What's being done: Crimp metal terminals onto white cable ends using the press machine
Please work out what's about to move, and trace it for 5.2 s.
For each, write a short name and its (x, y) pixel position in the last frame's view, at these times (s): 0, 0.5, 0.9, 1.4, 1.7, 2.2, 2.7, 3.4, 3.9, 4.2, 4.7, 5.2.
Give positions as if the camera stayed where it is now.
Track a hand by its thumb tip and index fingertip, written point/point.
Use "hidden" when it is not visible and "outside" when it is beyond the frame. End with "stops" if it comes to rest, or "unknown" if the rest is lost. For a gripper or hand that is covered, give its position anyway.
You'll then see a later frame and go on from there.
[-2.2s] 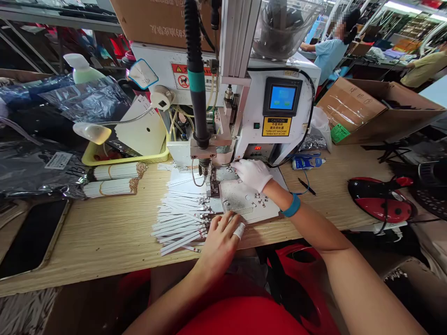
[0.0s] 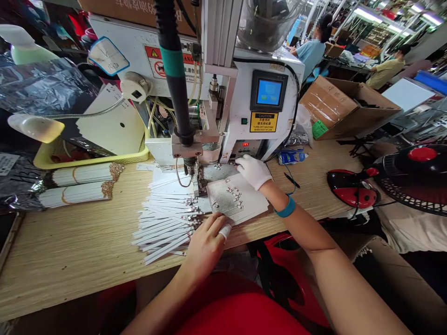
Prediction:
right hand: (238, 165)/(237, 164) (239, 169)/(236, 170) (237, 170)/(234, 172) (234, 166)/(232, 167) (239, 168)/(237, 170) (238, 171)/(235, 174) (220, 168)/(219, 166) (221, 172)/(220, 171) (221, 174)/(218, 172) (218, 168)/(216, 169) (201, 176)/(202, 168) (212, 175)/(209, 174)

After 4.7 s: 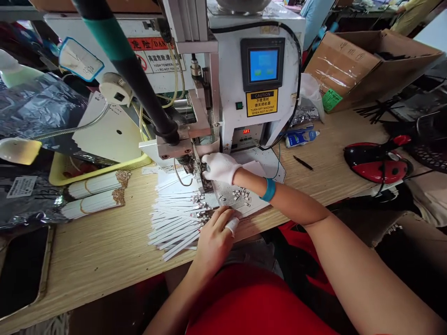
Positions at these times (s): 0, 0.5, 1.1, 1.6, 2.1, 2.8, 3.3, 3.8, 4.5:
right hand: (203, 172)/(204, 164) (214, 169)/(211, 169) (205, 169)/(205, 169) (216, 167)/(213, 166) (208, 185)/(204, 172) (217, 179)/(214, 177) (208, 175)/(206, 176) (212, 183)/(209, 184) (214, 183)/(212, 185)

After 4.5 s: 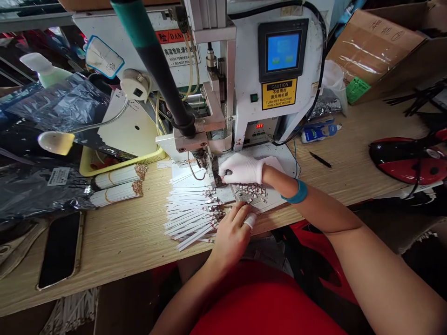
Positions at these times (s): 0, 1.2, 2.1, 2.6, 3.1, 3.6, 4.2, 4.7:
white sheet with metal terminals: (256, 190) (257, 190) (251, 178) (242, 174) (239, 181) stops
left hand: (246, 222)/(255, 216) (258, 224)/(261, 219) (243, 212)/(251, 205) (203, 203)/(214, 198) (196, 200)/(202, 201) (198, 191)/(199, 189) (198, 198)/(198, 200) (186, 179)/(192, 179)
right hand: (226, 178)/(223, 180) (236, 178)/(232, 181) (263, 169)/(257, 164) (259, 172)/(254, 166) (234, 173)/(230, 175) (228, 172)/(226, 173) (224, 175)/(222, 171) (221, 170)/(220, 168)

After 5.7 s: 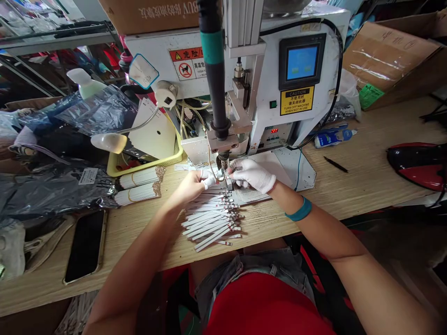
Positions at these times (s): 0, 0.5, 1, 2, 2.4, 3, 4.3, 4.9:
left hand: (214, 182)/(211, 188) (215, 182)/(213, 189) (213, 181)/(212, 188) (203, 180)/(207, 178) (204, 180)/(210, 179) (216, 184)/(212, 189) (214, 186)/(212, 187) (208, 183)/(209, 184)
right hand: (230, 177)/(230, 173) (230, 177)/(231, 172) (230, 177)/(232, 172) (237, 168)/(236, 171) (237, 171)/(236, 171) (228, 177)/(230, 173) (228, 178)/(232, 172) (243, 162)/(240, 162)

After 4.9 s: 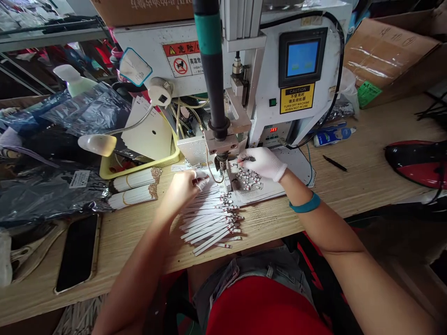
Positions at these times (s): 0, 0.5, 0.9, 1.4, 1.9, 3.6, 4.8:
black tweezers: (335, 163) (335, 163) (335, 163) (335, 163) (335, 163) hidden (235, 180)
left hand: (206, 184)/(207, 185) (208, 183)/(210, 186) (213, 184)/(208, 189) (211, 186)/(207, 189) (211, 186)/(208, 187) (213, 209)/(209, 190) (217, 238)/(214, 196)
right hand: (242, 162)/(239, 163) (236, 165)/(233, 168) (230, 177)/(229, 174) stops

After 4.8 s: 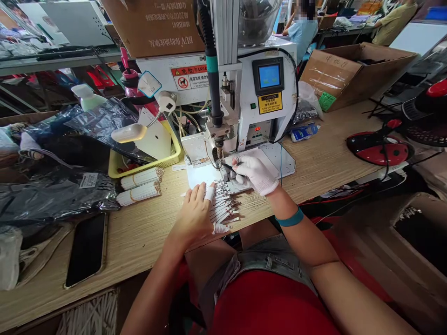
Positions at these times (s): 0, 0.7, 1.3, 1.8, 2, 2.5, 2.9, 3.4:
bunch of flat white cables: (208, 212) (214, 219) (221, 219) (221, 220) (220, 219) (219, 219) (220, 218) (190, 202)
black tweezers: (230, 168) (231, 168) (225, 164) (229, 165) (230, 165) (231, 166) (230, 164) (303, 151)
left hand: (218, 222)/(213, 185) (218, 224)/(230, 195) (218, 220)/(232, 196) (219, 221)/(231, 198) (221, 223)/(230, 201) (219, 225)/(229, 201) (218, 225)/(228, 200) (206, 206)/(202, 193)
right hand: (233, 167)/(233, 165) (235, 171)/(233, 169) (231, 166)/(225, 162) (235, 166)/(233, 162) (233, 164)/(238, 161) (234, 167)/(240, 162) (233, 166)/(237, 162) (304, 152)/(302, 150)

